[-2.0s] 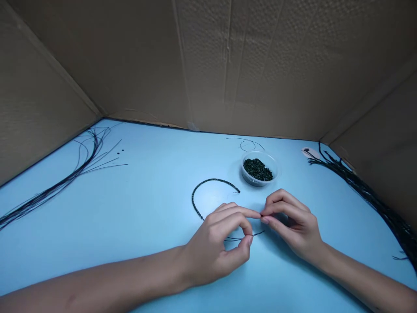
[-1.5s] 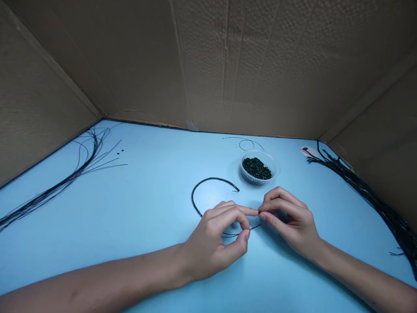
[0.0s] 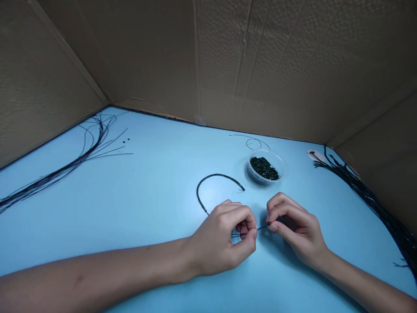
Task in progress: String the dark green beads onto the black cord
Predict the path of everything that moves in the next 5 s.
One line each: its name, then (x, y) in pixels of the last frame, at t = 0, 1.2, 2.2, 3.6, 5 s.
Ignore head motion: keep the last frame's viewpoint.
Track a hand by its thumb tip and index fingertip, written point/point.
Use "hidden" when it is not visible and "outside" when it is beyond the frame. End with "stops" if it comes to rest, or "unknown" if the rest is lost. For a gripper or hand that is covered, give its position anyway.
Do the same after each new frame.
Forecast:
dark green bead: (268, 224) (268, 225) (261, 231) (261, 230) (264, 226)
right hand: (269, 223)/(269, 227) (268, 222)/(269, 226) (263, 233)/(262, 233) (263, 231)/(261, 234) (266, 226)/(265, 231)

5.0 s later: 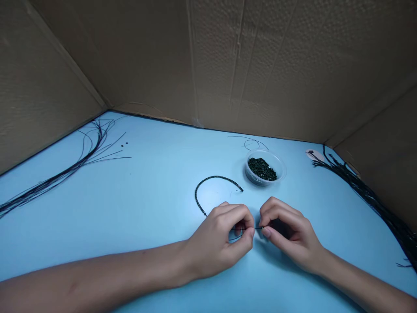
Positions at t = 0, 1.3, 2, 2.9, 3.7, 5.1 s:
black cord strung with dark green beads: (196, 193) (203, 191) (219, 199) (220, 200) (200, 199) (189, 194)
left hand: (250, 231)/(249, 238) (250, 225)/(251, 231) (251, 228)/(251, 236) (248, 230)/(248, 236) (229, 222)/(249, 216) (251, 232)/(251, 241)
right hand: (263, 228)/(262, 233) (277, 210)/(279, 220) (264, 227)/(264, 232) (271, 217)/(275, 225) (275, 211)/(277, 223) (276, 163)/(272, 165)

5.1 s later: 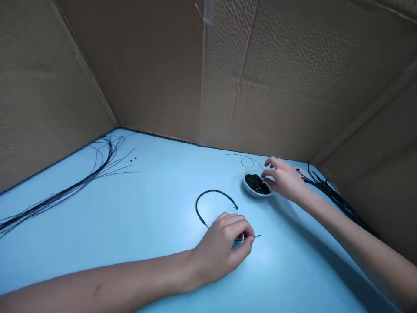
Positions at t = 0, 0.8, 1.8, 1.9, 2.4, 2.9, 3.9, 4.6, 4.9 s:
black cord strung with dark green beads: (196, 205) (195, 205) (196, 206) (195, 205) (196, 205) (195, 205) (204, 202) stops
dark green bead: hidden hidden hidden hidden hidden hidden (261, 224) (262, 222) (259, 234)
right hand: (269, 179)/(265, 181) (265, 178)/(261, 180) (266, 178)/(266, 182) (264, 179)/(266, 182) (268, 180)/(268, 186) (266, 175)/(266, 179) (265, 226)/(263, 228) (267, 224)/(263, 225) (261, 234)/(261, 237)

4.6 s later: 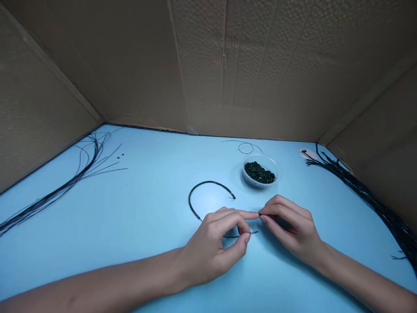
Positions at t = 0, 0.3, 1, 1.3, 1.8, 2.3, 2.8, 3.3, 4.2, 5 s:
dark green bead: (260, 215) (256, 228) (255, 232) stops
right hand: (265, 217)/(260, 218) (258, 228)/(258, 232) (257, 231)/(257, 235) (257, 232)/(257, 236) (256, 231)/(256, 236) (258, 232)/(256, 236) (257, 233)/(257, 237) (257, 234)/(257, 238) stops

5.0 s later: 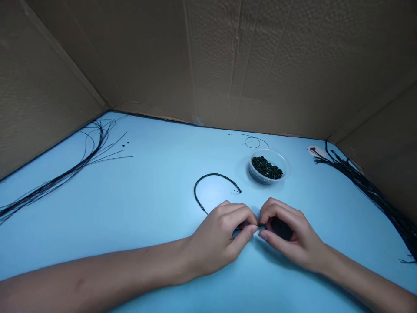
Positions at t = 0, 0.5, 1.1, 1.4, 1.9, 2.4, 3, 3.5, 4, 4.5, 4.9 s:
black cord strung with dark green beads: (195, 190) (194, 189) (214, 197) (214, 198) (217, 199) stops
left hand: (255, 227)/(257, 234) (257, 228)/(258, 233) (254, 224)/(258, 229) (256, 228)/(259, 234) (250, 229)/(253, 234) (244, 229)/(254, 231) (250, 230)/(252, 232) (254, 226)/(253, 231) (253, 226)/(252, 229) stops
right hand: (261, 230)/(264, 230) (264, 227)/(264, 233) (273, 219)/(268, 206) (264, 225)/(264, 230) (269, 220)/(272, 229) (268, 222)/(268, 230) (267, 222)/(264, 228) (269, 219)/(267, 226) (270, 218)/(268, 226) (270, 218)/(268, 226) (272, 213)/(269, 221)

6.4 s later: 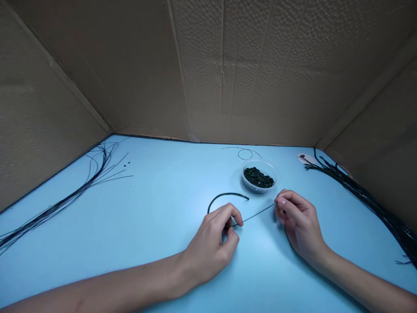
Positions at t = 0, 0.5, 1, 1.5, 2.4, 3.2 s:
black cord strung with dark green beads: (208, 210) (196, 208) stops
left hand: (229, 231)/(238, 229) (247, 237)/(252, 233) (247, 236)/(250, 241) stops
right hand: (277, 199)/(277, 205) (262, 228)/(255, 230) (262, 233)/(255, 238) (259, 237)/(253, 242) stops

